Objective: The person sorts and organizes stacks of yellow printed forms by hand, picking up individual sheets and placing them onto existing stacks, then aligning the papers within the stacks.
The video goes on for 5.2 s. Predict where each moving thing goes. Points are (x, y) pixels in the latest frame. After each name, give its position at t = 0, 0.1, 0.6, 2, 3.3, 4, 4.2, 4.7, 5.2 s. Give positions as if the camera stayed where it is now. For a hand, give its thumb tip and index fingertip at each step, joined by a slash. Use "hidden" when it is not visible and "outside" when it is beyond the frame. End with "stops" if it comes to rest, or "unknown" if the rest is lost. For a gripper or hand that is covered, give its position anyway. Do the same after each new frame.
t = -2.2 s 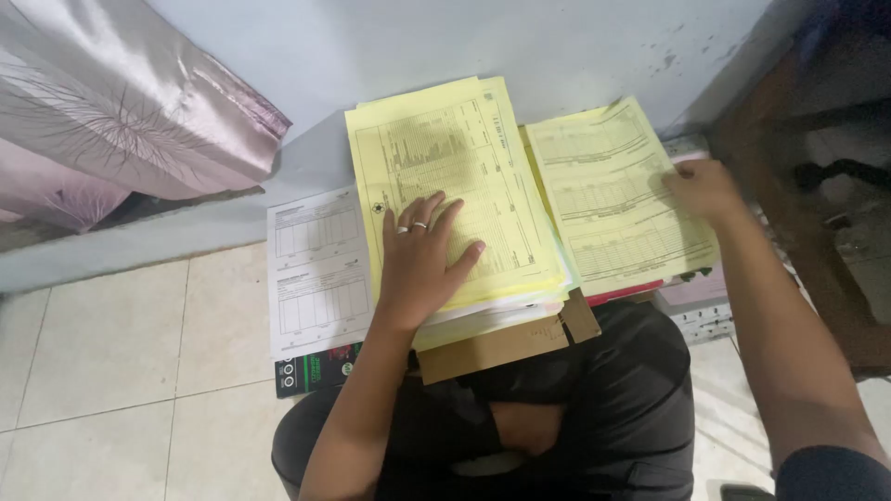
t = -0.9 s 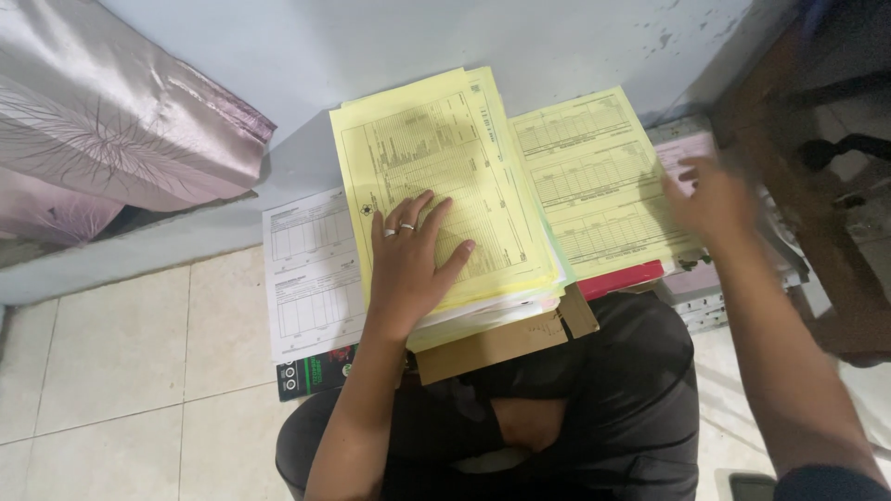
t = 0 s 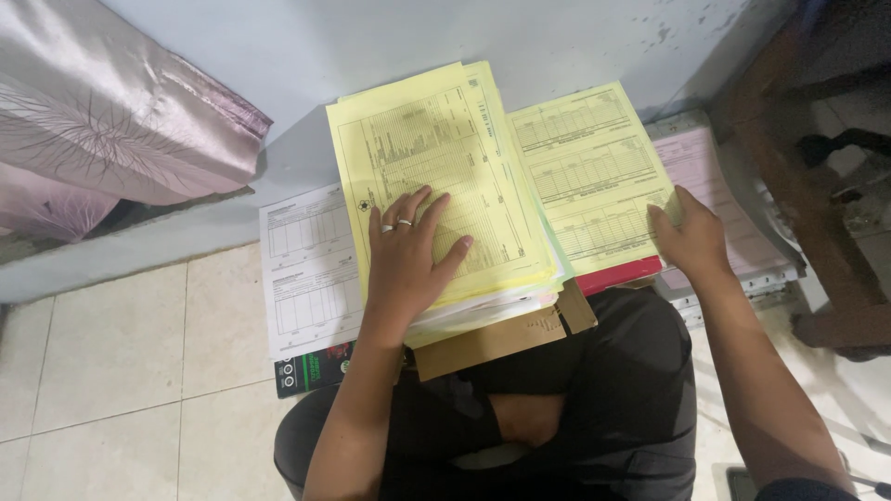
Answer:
yellow form with emblem: (430, 186) (430, 186) (430, 186) (559, 217) (596, 178) (596, 178) (595, 178) (596, 178) (590, 184)
left hand: (466, 240)/(443, 198) (467, 241)/(443, 199) (464, 242)/(443, 202) (443, 230)/(426, 200) stops
right hand: (659, 215)/(672, 194) (659, 214)/(668, 201) (657, 212)/(688, 189) (638, 214)/(629, 201) (655, 175)/(653, 152) (653, 175)/(654, 150) (652, 175)/(652, 151) (654, 174)/(654, 151) (682, 183)/(695, 160)

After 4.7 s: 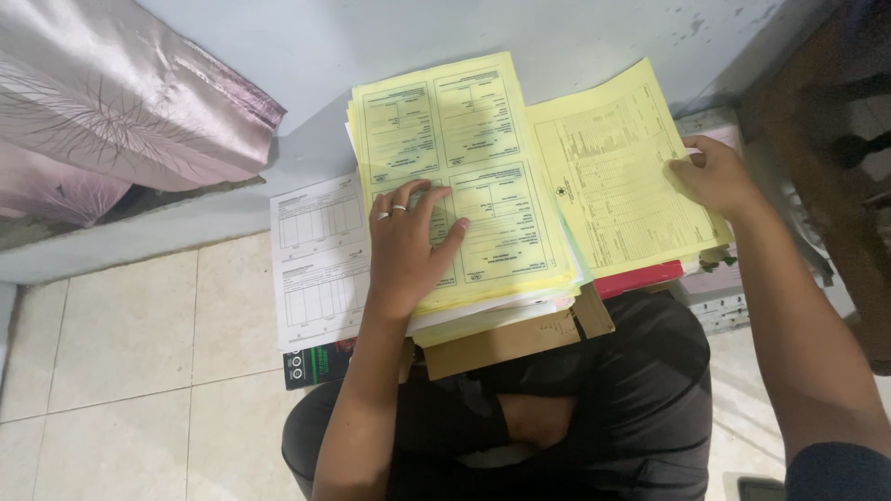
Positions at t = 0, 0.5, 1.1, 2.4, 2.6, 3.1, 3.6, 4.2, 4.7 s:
yellow four-panel form: (454, 173) (454, 173) (454, 173) (454, 173) (454, 173) (455, 194) (526, 254) (637, 186) (616, 175)
left hand: (461, 224)/(447, 192) (463, 224)/(447, 192) (464, 223)/(448, 191) (495, 301)/(497, 284) (494, 296)/(488, 264) (468, 289)/(472, 269) (565, 402)/(559, 380) (459, 230)/(446, 196) (466, 228)/(453, 194)
right hand: (681, 170)/(681, 147) (711, 181)/(726, 157) (675, 278)/(695, 209) (583, 274)/(584, 239) (571, 274)/(568, 244) (580, 291)/(570, 265) (604, 244)/(595, 247) (696, 176)/(706, 163) (681, 160)/(684, 146)

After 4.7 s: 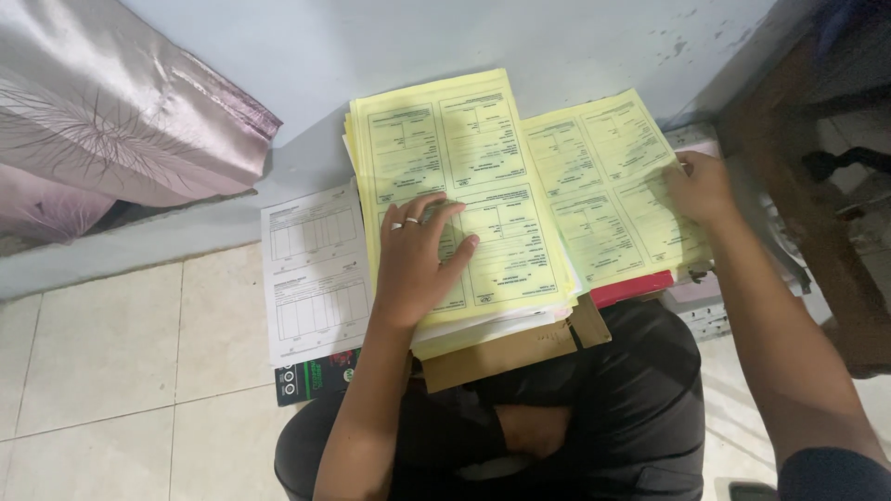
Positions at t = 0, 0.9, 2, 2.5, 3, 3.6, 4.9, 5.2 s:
yellow four-panel form: (454, 189) (454, 189) (454, 189) (454, 189) (454, 189) (452, 192) (648, 230) (621, 200)
left hand: (473, 240)/(460, 207) (474, 241)/(461, 208) (476, 239)/(464, 210) (470, 232)/(473, 224) (513, 325)/(498, 271) (486, 277)/(483, 284) (502, 249)/(483, 223) (484, 240)/(458, 220)
right hand: (672, 175)/(674, 162) (671, 174)/(678, 162) (648, 279)/(673, 212) (647, 284)/(687, 207) (606, 283)/(621, 219) (575, 294)/(575, 257) (704, 217)/(704, 210) (683, 182)/(682, 178)

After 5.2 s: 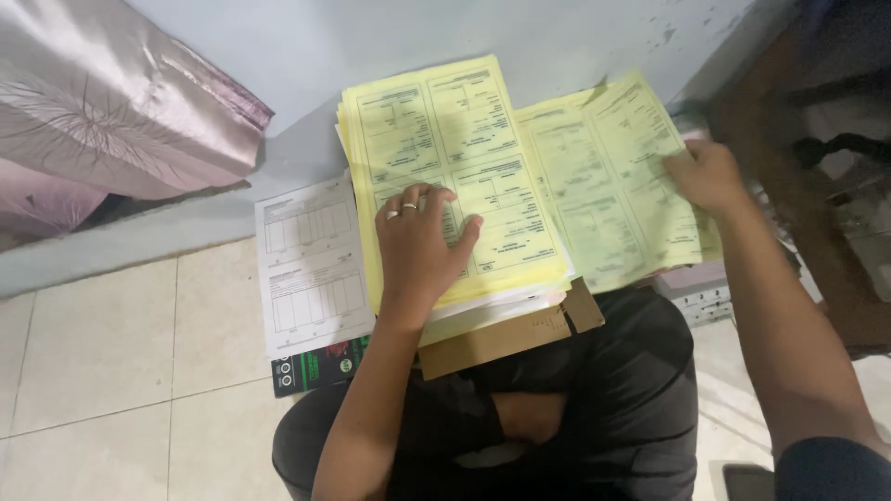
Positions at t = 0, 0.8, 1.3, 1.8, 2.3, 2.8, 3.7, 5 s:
yellow four-panel form: (613, 184) (600, 174) stops
right hand: (673, 165)/(672, 161) (646, 159)/(647, 151) (642, 158)/(646, 148) (643, 160)/(647, 153) (653, 156)/(665, 128) (602, 197)/(633, 137) (656, 261)/(680, 205) (620, 251)/(665, 179)

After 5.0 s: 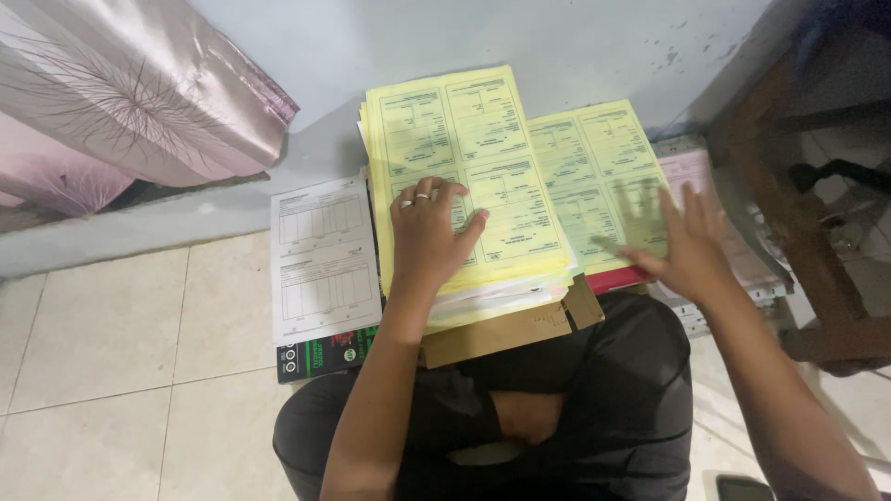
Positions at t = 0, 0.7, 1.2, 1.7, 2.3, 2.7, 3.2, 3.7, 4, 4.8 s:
yellow four-panel form: (464, 171) (464, 171) (464, 171) (468, 174) (462, 182) (531, 219) (627, 187) (593, 181) stops
left hand: (482, 214)/(462, 194) (504, 272)/(482, 225) (501, 280)/(482, 229) (502, 270)/(487, 232) (497, 256)/(454, 265) (564, 300)/(544, 307) (486, 212)/(458, 185) stops
right hand: (618, 250)/(660, 186) (515, 282)/(517, 207) (509, 282)/(516, 209) (537, 273)/(551, 184) (559, 244)/(564, 182) (597, 198)/(586, 210) (668, 187)/(674, 177) (632, 169)/(632, 156) (633, 167)/(635, 156) (643, 188)/(661, 179)

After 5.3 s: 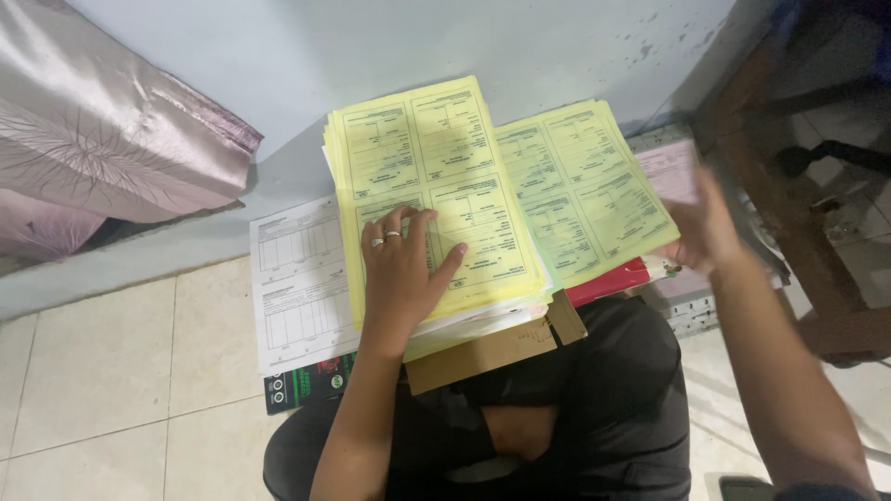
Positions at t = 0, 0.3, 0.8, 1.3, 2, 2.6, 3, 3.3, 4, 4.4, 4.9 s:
thin stack of yellow forms: (579, 192) (581, 198) (662, 196) (417, 266) (350, 201) (378, 186) (510, 265) (605, 256) (617, 185) (595, 189) (592, 192)
left hand: (461, 248)/(430, 215) (463, 246)/(431, 216) (460, 238)/(432, 198) (318, 232)/(319, 199) (290, 215)/(253, 193) (282, 207)/(264, 201) (421, 206)/(408, 190) (428, 213)/(421, 208) (435, 233)/(417, 210) stops
right hand: (705, 164)/(644, 195) (620, 249)/(627, 244) (749, 204)/(749, 181) (605, 185)/(594, 163) (545, 166)/(552, 125) (538, 176)/(533, 150) (629, 263)/(615, 258) (685, 305)/(673, 298) (649, 247)/(659, 231) (632, 246)/(639, 229) (626, 243)/(636, 227)

